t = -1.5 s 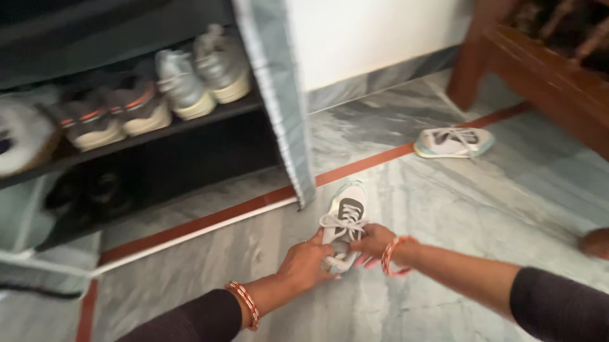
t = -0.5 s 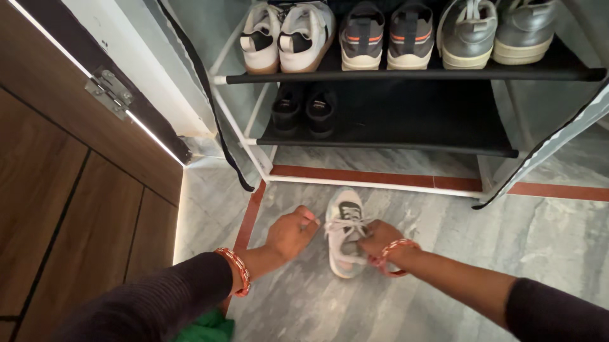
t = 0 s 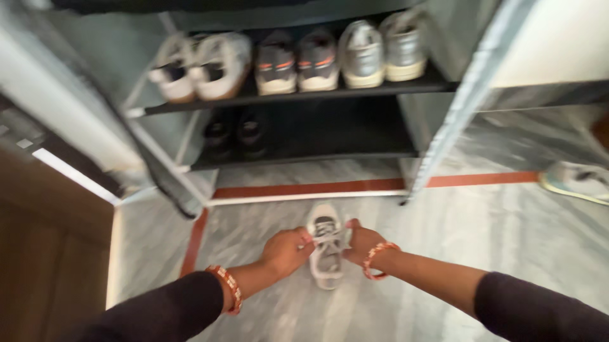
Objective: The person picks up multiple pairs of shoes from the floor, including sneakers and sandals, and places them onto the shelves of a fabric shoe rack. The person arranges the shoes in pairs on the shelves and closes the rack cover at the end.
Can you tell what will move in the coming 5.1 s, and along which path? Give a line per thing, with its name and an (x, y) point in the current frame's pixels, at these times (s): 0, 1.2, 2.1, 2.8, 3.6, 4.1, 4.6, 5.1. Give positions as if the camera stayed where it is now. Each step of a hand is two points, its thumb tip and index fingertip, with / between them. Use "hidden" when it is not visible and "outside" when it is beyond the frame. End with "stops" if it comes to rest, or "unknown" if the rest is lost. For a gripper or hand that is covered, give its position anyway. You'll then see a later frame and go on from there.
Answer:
white and light blue sneaker: (325, 246) (325, 246) (325, 246) (325, 246) (325, 246) (325, 246) (327, 247) (312, 235)
white and light blue sneaker: (579, 181) (579, 181) (487, 211) (459, 225) (365, 241) (366, 245) (364, 244) (351, 232)
left hand: (314, 246)/(309, 246) (485, 256)/(487, 194) (462, 270)/(470, 219) (415, 255)/(410, 225) (315, 295)/(321, 272) (314, 261)/(304, 236) (324, 267)/(312, 268) (303, 262)/(290, 246)
right hand: (348, 254)/(352, 227) (552, 196)/(588, 167) (499, 252)/(504, 246) (455, 209)/(474, 217) (379, 277)/(373, 263) (378, 243)/(389, 225) (369, 262)/(378, 254) (361, 262)/(371, 243)

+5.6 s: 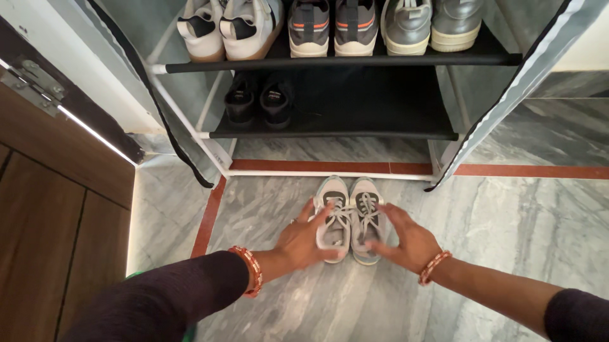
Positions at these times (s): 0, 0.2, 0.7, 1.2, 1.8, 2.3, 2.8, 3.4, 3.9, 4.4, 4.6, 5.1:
white and light blue sneaker: (333, 219) (333, 219) (334, 214) (331, 197) (319, 127) outside hidden outside outside outside outside outside
white and light blue sneaker: (366, 220) (366, 220) (368, 216) (386, 197) (438, 126) outside hidden outside outside outside outside outside
left hand: (340, 259)/(327, 203) (330, 270)/(334, 216) (335, 261)/(327, 247) (341, 205)/(323, 201) (321, 140)/(294, 132) outside unknown
right hand: (371, 248)/(378, 205) (377, 267)/(369, 217) (370, 259)/(377, 241) (376, 209)/(388, 197) (433, 141)/(434, 117) outside unknown

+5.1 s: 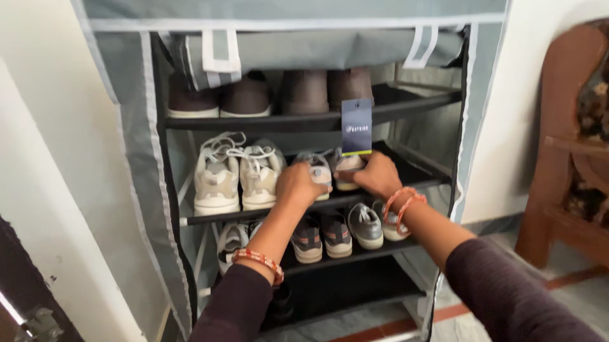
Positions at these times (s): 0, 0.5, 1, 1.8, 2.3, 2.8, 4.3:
left hand: (329, 192)/(310, 177) (339, 188)/(317, 177) (317, 199)/(301, 180) (333, 194)/(305, 166) (340, 199)/(309, 179) (345, 190)/(316, 194) (361, 209)/(337, 210)
right hand: (337, 178)/(351, 167) (347, 177)/(362, 158) (353, 183)/(358, 172) (359, 189)/(358, 156) (376, 185)/(369, 167) (392, 205)/(377, 184) (378, 207)/(372, 190)

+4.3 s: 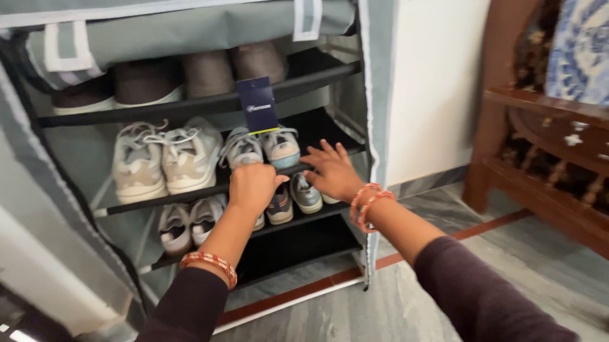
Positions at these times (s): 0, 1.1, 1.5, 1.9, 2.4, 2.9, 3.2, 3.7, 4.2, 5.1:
left hand: (286, 178)/(265, 181) (400, 262)/(400, 218) (462, 300)/(468, 257) outside/(479, 303) outside/(470, 336) outside outside/(453, 336) outside outside outside
right hand: (305, 174)/(302, 158) (469, 274)/(466, 219) (534, 321)/(519, 259) outside/(549, 299) outside outside outside outside outside outside

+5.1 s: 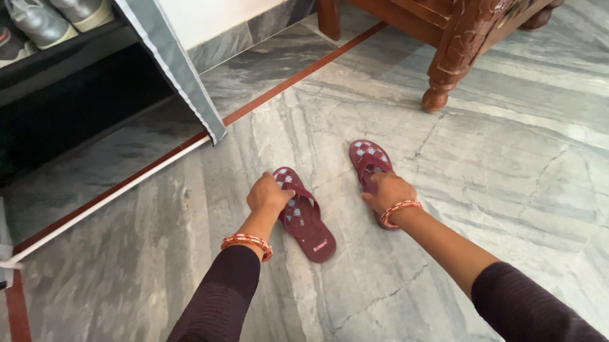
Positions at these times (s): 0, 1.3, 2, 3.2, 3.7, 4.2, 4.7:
maroon checkered flip-flop: (304, 215) (309, 219) (309, 219) (209, 217) (67, 213) (72, 175) (62, 156)
maroon checkered flip-flop: (375, 181) (304, 194) (317, 193) (121, 256) outside outside outside
left hand: (293, 192)/(272, 181) (269, 182)/(265, 194) (284, 215)/(282, 216) (167, 197)/(185, 219) (61, 211)/(101, 221) (87, 197)/(104, 205) (68, 173)/(79, 179)
right hand: (364, 197)/(375, 176) (328, 170)/(329, 166) (328, 204)/(330, 195) (201, 203)/(209, 192) (62, 189)/(74, 172) (69, 161)/(82, 148) (59, 127)/(67, 112)

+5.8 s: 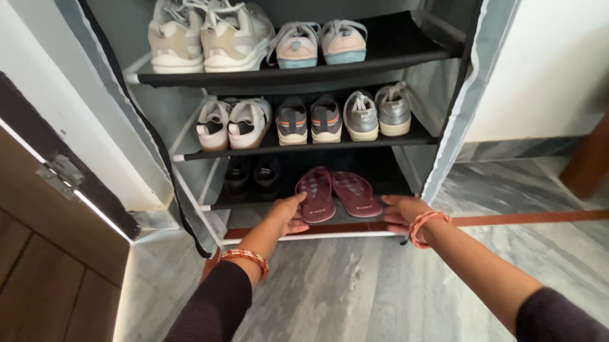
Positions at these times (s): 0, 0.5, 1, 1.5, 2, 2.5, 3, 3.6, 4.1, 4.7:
maroon checkered flip-flop: (316, 195) (318, 191) (310, 172) (317, 174) (316, 175) (313, 175) (310, 178) (308, 176) (309, 172) (308, 169)
maroon checkered flip-flop: (356, 194) (356, 191) (356, 171) (351, 170) (350, 172) (347, 173) (344, 174) (342, 174) (342, 171) (341, 167)
left hand: (304, 194)/(306, 205) (319, 200)/(321, 214) (314, 179)/(311, 182) (324, 184)/(316, 183) (312, 182)/(301, 183) (306, 174)/(302, 171) (306, 180)/(302, 180) (302, 181)/(298, 184) (311, 185)/(294, 183) (319, 184)/(296, 174)
right hand: (384, 199)/(384, 200) (369, 202)/(365, 205) (359, 183)/(360, 178) (352, 177)/(356, 172) (359, 181)/(364, 178) (356, 178)/(359, 175) (353, 180)/(358, 178) (348, 186)/(357, 183) (346, 182)/(361, 174) (332, 185)/(354, 162)

